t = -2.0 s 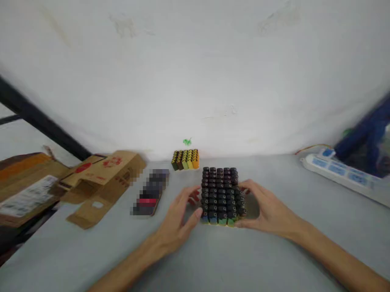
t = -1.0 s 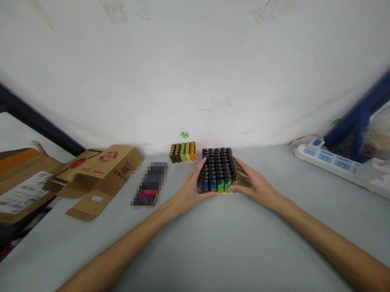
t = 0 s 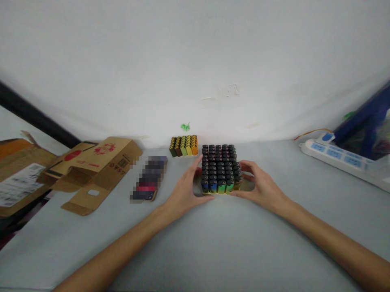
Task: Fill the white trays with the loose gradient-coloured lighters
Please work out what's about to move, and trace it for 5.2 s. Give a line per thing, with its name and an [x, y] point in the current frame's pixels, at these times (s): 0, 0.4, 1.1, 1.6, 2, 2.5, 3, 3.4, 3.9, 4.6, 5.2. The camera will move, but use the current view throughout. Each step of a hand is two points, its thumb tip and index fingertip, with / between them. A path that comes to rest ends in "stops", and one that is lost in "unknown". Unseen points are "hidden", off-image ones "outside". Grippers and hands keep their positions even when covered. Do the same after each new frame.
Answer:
white plastic lighter tray: [221, 193] [222, 193] [224, 204] [226, 211] [221, 213] [218, 210] [215, 210] [217, 207] [218, 206] [227, 199] [230, 197]
bunch of blue, green and gold gradient lighters: [221, 177] [222, 177] [225, 187] [227, 188] [226, 191] [226, 192] [228, 196] [230, 194] [230, 194] [239, 191] [237, 187]
left hand: [213, 197]/[201, 156] [214, 196]/[204, 158] [217, 206]/[210, 162] [215, 206]/[214, 165] [212, 198]/[218, 171] [212, 186]/[221, 177] [216, 181]/[225, 178] [216, 176]/[220, 178] [216, 177]/[217, 175] [236, 226]/[221, 171] [239, 223]/[228, 172]
right hand: [229, 193]/[235, 166] [229, 193]/[236, 167] [229, 206]/[232, 162] [228, 206]/[230, 163] [224, 206]/[226, 174] [224, 200]/[224, 174] [222, 209]/[223, 167] [223, 204]/[223, 167] [224, 204]/[224, 166] [233, 184]/[229, 169] [237, 188]/[224, 171]

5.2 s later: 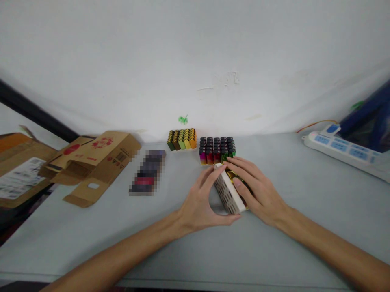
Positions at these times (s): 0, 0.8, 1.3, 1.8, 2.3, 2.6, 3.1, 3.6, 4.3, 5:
white plastic lighter tray: [228, 190] [223, 191] [223, 192] [224, 192] [226, 192] [226, 192] [224, 193] [223, 193] [223, 192] [219, 192]
bunch of blue, green and gold gradient lighters: [235, 180] [240, 187] [240, 189] [241, 188] [251, 181] [259, 180] [244, 185] [244, 187] [258, 180] [259, 180]
left hand: [236, 215]/[226, 166] [231, 221]/[222, 171] [230, 223]/[222, 171] [232, 224]/[224, 171] [232, 222]/[224, 171] [234, 223]/[226, 171] [229, 221]/[224, 171] [229, 222]/[223, 170] [228, 220]/[225, 171] [224, 220]/[222, 170]
right hand: [235, 181]/[222, 164] [240, 173]/[231, 166] [241, 170]/[232, 163] [238, 168]/[233, 168] [230, 181]/[223, 171] [230, 190]/[216, 174] [235, 184]/[223, 168] [242, 176]/[231, 166] [227, 191]/[216, 175] [228, 189]/[217, 176]

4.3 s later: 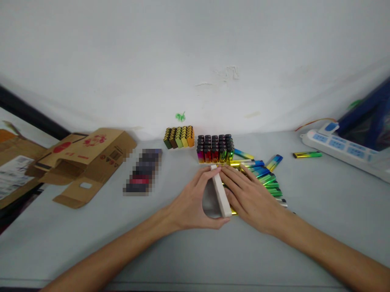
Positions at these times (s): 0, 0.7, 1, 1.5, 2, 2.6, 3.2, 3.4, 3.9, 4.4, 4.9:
white plastic lighter tray: [221, 191] [217, 191] [216, 190] [209, 189] [196, 188] [186, 173] [184, 163] [184, 157] [175, 158] stops
bunch of blue, green and gold gradient lighters: [256, 178] [257, 179] [258, 180] [256, 182] [254, 182] [246, 187] stops
left hand: [226, 219]/[223, 170] [222, 220]/[220, 169] [222, 219]/[222, 173] [211, 215]/[215, 172] [202, 210]/[198, 178] [187, 184]/[182, 170] [184, 170]/[173, 167] [183, 165]/[177, 161] [210, 166]/[203, 128] [211, 164]/[211, 135] [213, 166]/[215, 136]
right hand: [225, 190]/[214, 173] [226, 188]/[215, 175] [223, 195]/[213, 175] [224, 193]/[217, 173] [220, 197]/[213, 180] [242, 165]/[238, 164] [238, 168]/[234, 167] [233, 174]/[229, 166] [235, 174]/[230, 169] [235, 173]/[236, 167] [235, 175]/[230, 166]

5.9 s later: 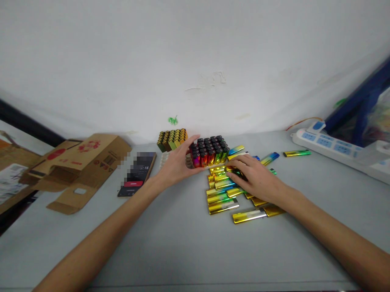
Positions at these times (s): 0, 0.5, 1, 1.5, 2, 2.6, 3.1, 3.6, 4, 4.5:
white plastic lighter tray: [211, 165] [212, 166] [212, 165] [212, 166] [212, 166] [212, 165] [213, 166] [209, 167] [201, 174] [189, 191]
bunch of blue, green and gold gradient lighters: [237, 187] [237, 187] [237, 187] [237, 187] [237, 187] [237, 187] [237, 187] [246, 180] [251, 179] [253, 176]
bunch of pink, red and green gradient lighters: [209, 151] [210, 151] [209, 151] [209, 151] [209, 152] [210, 151] [210, 151] [207, 152] [201, 159] [192, 173]
left hand: [204, 168]/[200, 138] [206, 169]/[200, 138] [204, 168]/[195, 137] [205, 169]/[195, 136] [205, 170]/[194, 136] [204, 170]/[198, 138] [206, 169]/[199, 139] [204, 169]/[196, 140] [195, 176]/[190, 144] [183, 191]/[183, 153]
right hand: [227, 173]/[226, 168] [228, 173]/[225, 168] [227, 173]/[224, 169] [227, 173]/[224, 168] [227, 174]/[224, 169] [227, 173]/[224, 169] [226, 178]/[222, 166] [211, 220]/[203, 190] [223, 207]/[218, 188] [225, 197]/[219, 177]

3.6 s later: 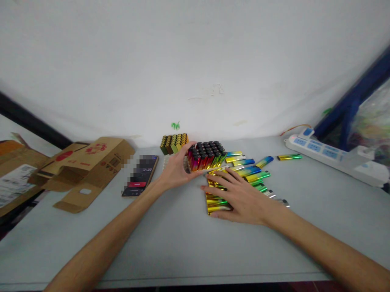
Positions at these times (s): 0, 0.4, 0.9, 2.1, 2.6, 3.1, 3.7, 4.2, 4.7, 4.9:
white plastic lighter tray: [209, 169] [201, 175] [190, 190] [196, 206] [192, 193] [194, 191] [196, 189] [199, 187] stops
bunch of pink, red and green gradient lighters: [207, 155] [202, 161] [194, 173] [199, 184] [205, 184] [207, 184] [210, 185] [210, 185] [213, 185] [215, 186]
gold and silver gradient lighter: hidden hidden hidden hidden hidden hidden hidden hidden [221, 209] [239, 253]
left hand: [204, 171]/[196, 143] [196, 177]/[191, 147] [185, 190]/[185, 156] [187, 197]/[194, 166] [195, 170]/[196, 182] [198, 165]/[194, 179] [203, 220]/[202, 166] [205, 209]/[202, 165] [207, 210]/[203, 168] [209, 213]/[204, 169]
right hand: [210, 217]/[203, 190] [222, 206]/[217, 188] [223, 197]/[218, 178] [202, 197]/[193, 163] [204, 176]/[201, 157] [206, 176]/[207, 159] [210, 179]/[207, 162] [207, 192]/[198, 170] [214, 182]/[205, 169] [217, 181]/[205, 169]

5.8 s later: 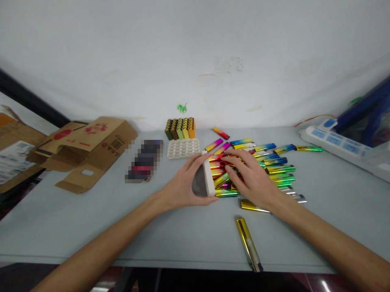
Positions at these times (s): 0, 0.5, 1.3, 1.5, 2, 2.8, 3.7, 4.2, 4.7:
white plastic lighter tray: [208, 175] [207, 175] [207, 175] [207, 175] [207, 176] [204, 175] [202, 175] [207, 176] [201, 175]
bunch of pink, red and green gradient lighters: [227, 173] [227, 173] [231, 172] [232, 172] [242, 167] [243, 167] [244, 167] stops
gold and silver gradient lighter: [249, 243] [249, 243] [261, 211] [259, 203] hidden hidden hidden hidden hidden
left hand: [216, 199]/[214, 154] [213, 208]/[217, 157] [257, 220]/[257, 215] [258, 217]/[258, 215] [210, 197]/[211, 156] [210, 200]/[210, 158] [207, 200]/[209, 158] [211, 201]/[212, 158] [205, 199]/[208, 157]
right hand: [226, 168]/[219, 161] [227, 167]/[219, 159] [235, 160]/[229, 153] [236, 161]/[228, 155] [221, 180]/[211, 162] [218, 182]/[214, 160] [215, 184]/[212, 162] [210, 186]/[204, 166] [214, 185]/[211, 165]

